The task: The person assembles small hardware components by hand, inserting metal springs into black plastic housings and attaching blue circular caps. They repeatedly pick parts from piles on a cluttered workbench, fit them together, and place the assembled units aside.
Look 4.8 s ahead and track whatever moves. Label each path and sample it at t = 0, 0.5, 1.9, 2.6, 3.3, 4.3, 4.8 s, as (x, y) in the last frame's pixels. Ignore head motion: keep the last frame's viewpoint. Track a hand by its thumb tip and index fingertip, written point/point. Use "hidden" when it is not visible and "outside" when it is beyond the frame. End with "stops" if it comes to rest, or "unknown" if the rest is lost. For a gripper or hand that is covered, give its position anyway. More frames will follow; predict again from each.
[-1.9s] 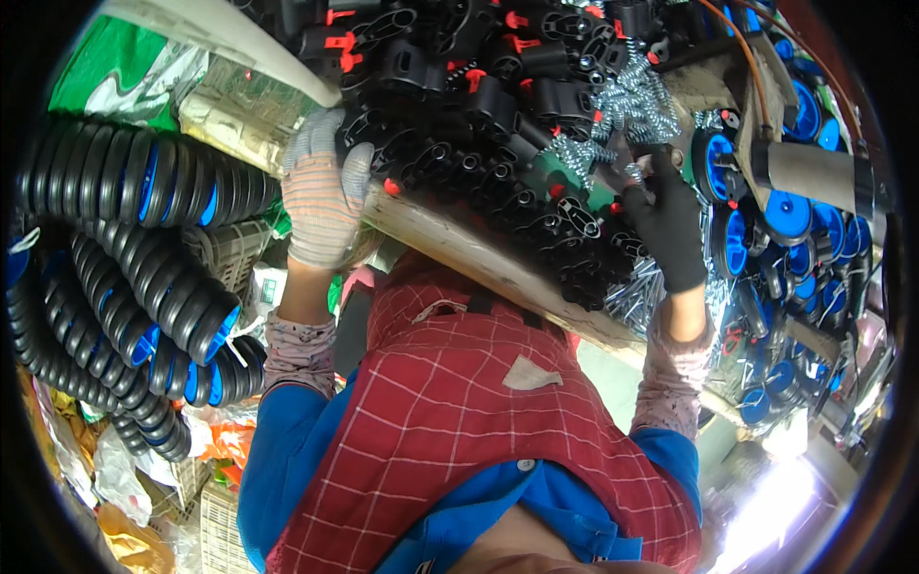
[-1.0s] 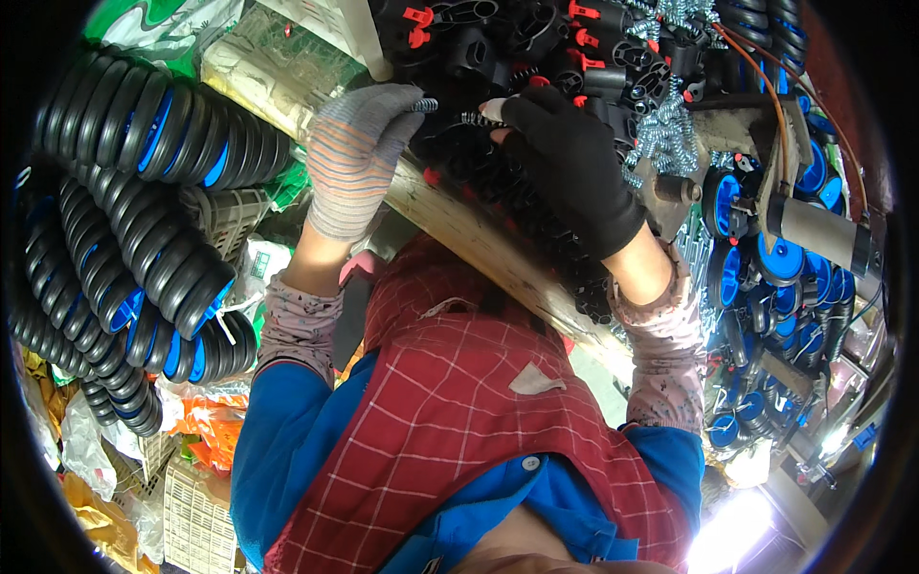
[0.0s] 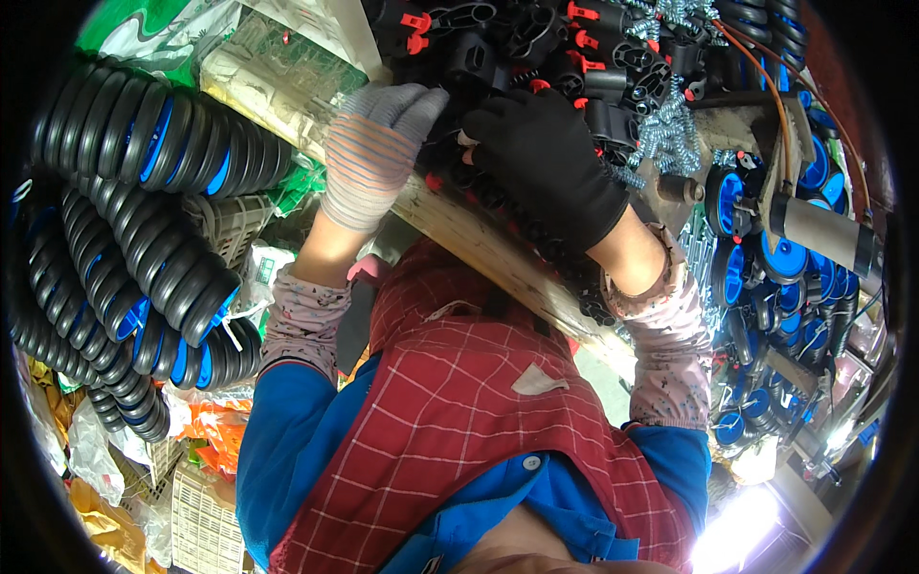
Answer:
black plastic housing: hidden (427, 130) (472, 162) (592, 243) hidden hidden hidden
silver coil spring: hidden hidden hidden hidden (652, 244) (635, 324) (658, 308)
left hand: (421, 122)/(440, 100) (429, 150)/(419, 98) (449, 187)/(450, 119) (580, 258)/(605, 198) (643, 262)/(666, 218) (640, 339)/(635, 310) (656, 329)/(658, 299)
right hand: (474, 154)/(473, 133) (471, 144)/(471, 108) (575, 224)/(590, 189) (643, 177)/(647, 171) (663, 259)/(658, 246) (634, 327)/(645, 305) (651, 316)/(665, 297)

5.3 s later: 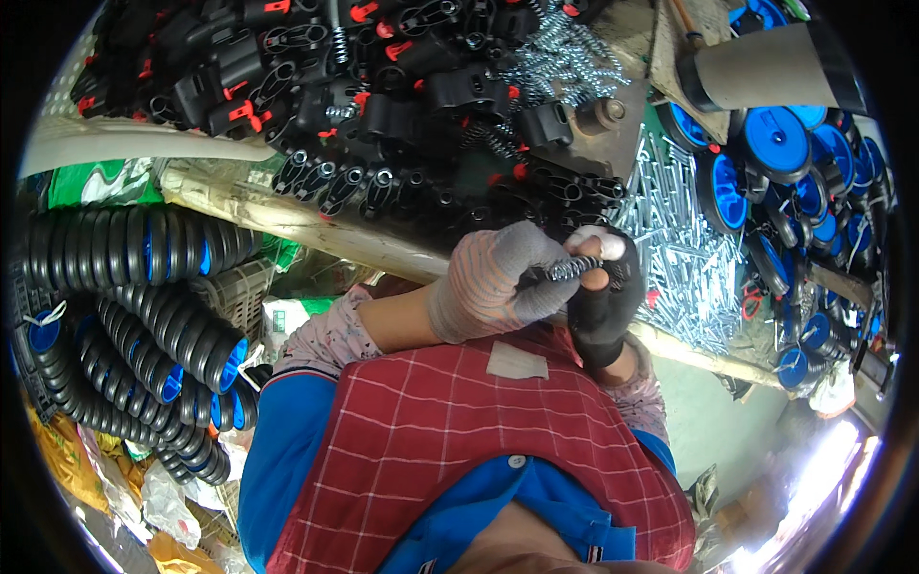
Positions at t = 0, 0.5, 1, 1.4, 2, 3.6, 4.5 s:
silver coil spring: (573, 267) (628, 143) (580, 132) (570, 159) hidden hidden hidden
black plastic housing: (546, 125) (554, 119) (560, 148) (550, 156) (551, 163) hidden hidden
bunch of silver coil springs: hidden hidden hidden hidden hidden (555, 120) (584, 160)
left hand: (568, 282)/(561, 256) (542, 127)/(531, 95) (541, 153)/(562, 122) (533, 153)/(552, 125) (537, 172)/(554, 140) (555, 127)/(560, 107) (580, 171)/(593, 140)
right hand: (592, 277)/(579, 244) (644, 156)/(645, 135) (593, 134)/(594, 115) (580, 155)/(586, 134) (552, 212)/(561, 186) (594, 172)/(571, 143) (605, 160)/(592, 140)

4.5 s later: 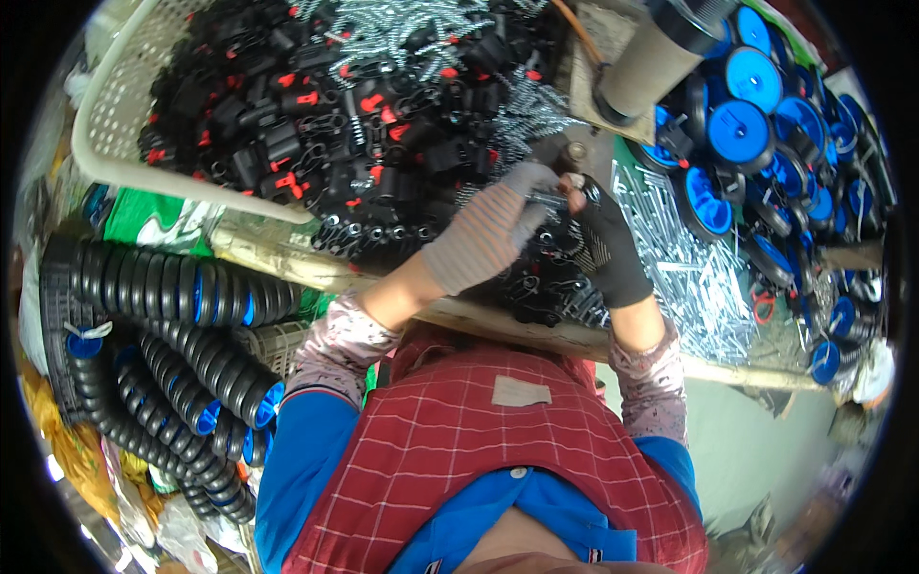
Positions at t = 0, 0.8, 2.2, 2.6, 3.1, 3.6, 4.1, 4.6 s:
bunch of silver coil springs: (551, 198) (564, 191) (497, 167) (564, 176) (532, 196) (522, 205) (533, 186) (510, 183)
black plastic housing: hidden hidden hidden (351, 139) (493, 214) (481, 238) hidden hidden
left hand: (545, 206)/(551, 179) (549, 208)/(549, 183) (318, 140)/(328, 109) (353, 163)/(344, 112) (494, 236)/(484, 181) (479, 257)/(464, 196) (480, 202)/(481, 168) (487, 211)/(482, 179)
right hand: (571, 195)/(561, 182) (566, 199)/(551, 184) (494, 178)/(489, 158) (555, 188)/(552, 170) (534, 208)/(536, 184) (524, 219)/(525, 192) (528, 199)/(519, 166) (522, 192)/(519, 171)

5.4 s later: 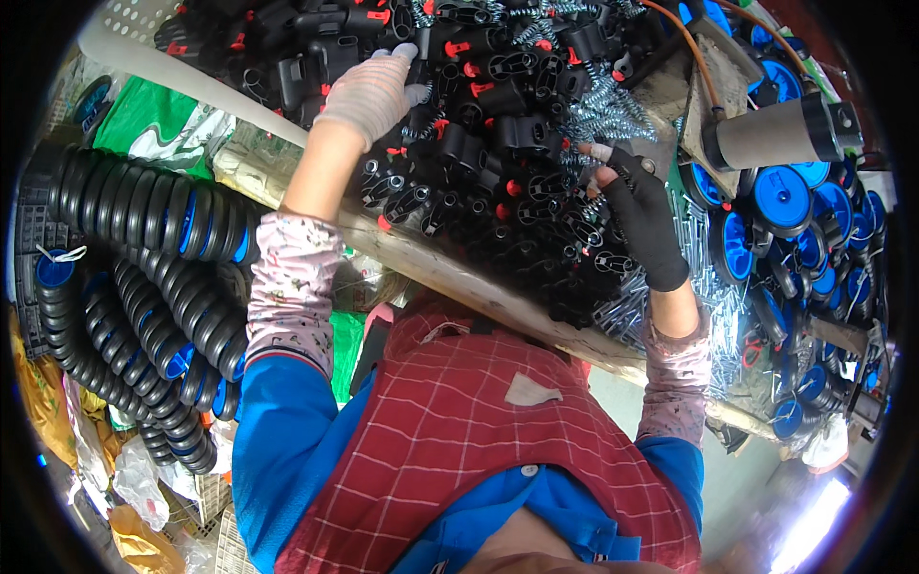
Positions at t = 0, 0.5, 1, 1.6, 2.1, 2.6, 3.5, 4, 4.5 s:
bunch of silver coil springs: (593, 204) (561, 186) (490, 160) (524, 226) (524, 215) hidden hidden hidden hidden
black plastic housing: (416, 72) (411, 99) (431, 142) (473, 199) (473, 196) hidden hidden hidden hidden
silver coil spring: hidden (549, 147) (472, 127) (498, 193) (496, 187) hidden hidden hidden hidden
black plastic housing: hidden hidden hidden hidden hidden hidden (419, 93) (447, 112) (447, 121)
silver coil spring: hidden hidden hidden hidden hidden hidden (513, 120) (473, 96) hidden
left hand: (420, 90)/(407, 52) (415, 127)/(403, 69) (439, 160)/(420, 120) (484, 220)/(460, 183) (483, 215)/(460, 177) (389, 83)/(381, 35) (403, 105)/(408, 58) (426, 141)/(436, 109) (421, 145)/(434, 92)
right hand: (603, 171)/(585, 146) (566, 154)/(552, 135) (491, 130)/(477, 113) (519, 190)/(503, 175) (510, 195)/(498, 167) (522, 187)/(492, 161) (529, 123)/(516, 102) (493, 94)/(489, 76) (490, 148)/(472, 106)

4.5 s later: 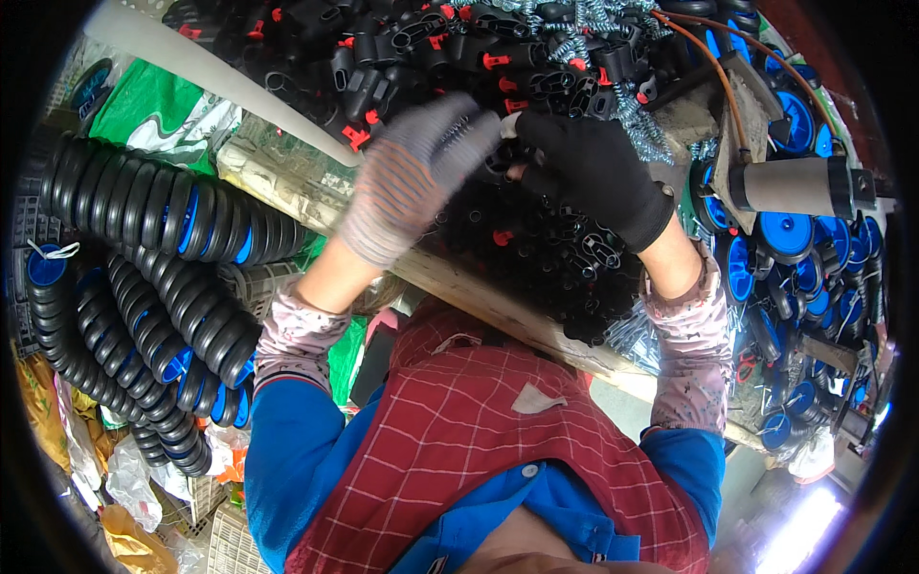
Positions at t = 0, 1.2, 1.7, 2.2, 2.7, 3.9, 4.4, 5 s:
black housing with red tab: hidden (488, 283) (431, 281) hidden hidden hidden hidden hidden
black housing with red tab: hidden hidden hidden hidden hidden (439, 107) (452, 192) (465, 127)
silver coil spring: (455, 130) (455, 130) (455, 130) hidden hidden (502, 108) (491, 171) hidden
left hand: (450, 159)/(471, 106) (480, 261)/(511, 234) (428, 256)/(456, 204) (442, 212)/(436, 160) (412, 136)/(410, 99) (434, 115)/(435, 70) (442, 178)/(450, 140) (433, 60)/(431, 32)
right hand: (521, 168)/(507, 123) (500, 270)/(488, 248) (468, 271)/(439, 254) (482, 118)/(467, 107) (471, 117)/(468, 112) (516, 125)/(517, 95) (515, 192)/(508, 162) (463, 104)/(470, 67)

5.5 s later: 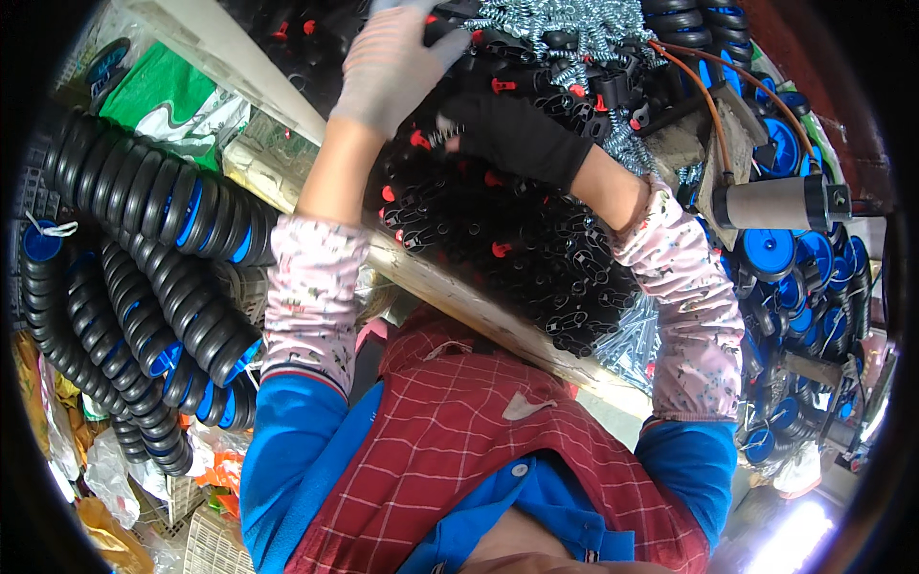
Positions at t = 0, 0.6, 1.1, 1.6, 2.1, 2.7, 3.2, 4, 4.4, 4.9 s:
black housing with red tab: hidden (443, 150) (588, 295) (590, 277) stops
black plastic housing: hidden hidden hidden hidden (599, 109) (587, 296) (643, 251) hidden hidden hidden
silver coil spring: hidden hidden hidden hidden (590, 151) (630, 214) (655, 263) hidden hidden hidden
black housing with red tab: hidden hidden hidden hidden hidden hidden hidden hidden (595, 117) (638, 97)
silver coil spring: hidden hidden hidden hidden hidden hidden hidden hidden (641, 265) (673, 287)
left hand: (456, 45)/outside (456, 149)/(427, 128) (591, 264)/(582, 238) (614, 98)/(587, 68) (597, 118)/(609, 85) (573, 313)/(596, 275) (572, 314)/(598, 286) (576, 128)/(576, 108) (577, 132)/(579, 100) (653, 105)/(646, 88)
right hand: (452, 145)/(444, 120) (523, 164)/(494, 121) (586, 311)/(597, 269) (610, 154)/(621, 132) (591, 168)/(610, 156) (600, 320)/(612, 286) (638, 275)/(661, 255) (606, 195)/(607, 178) (632, 274)/(652, 260) (661, 292)/(673, 279)

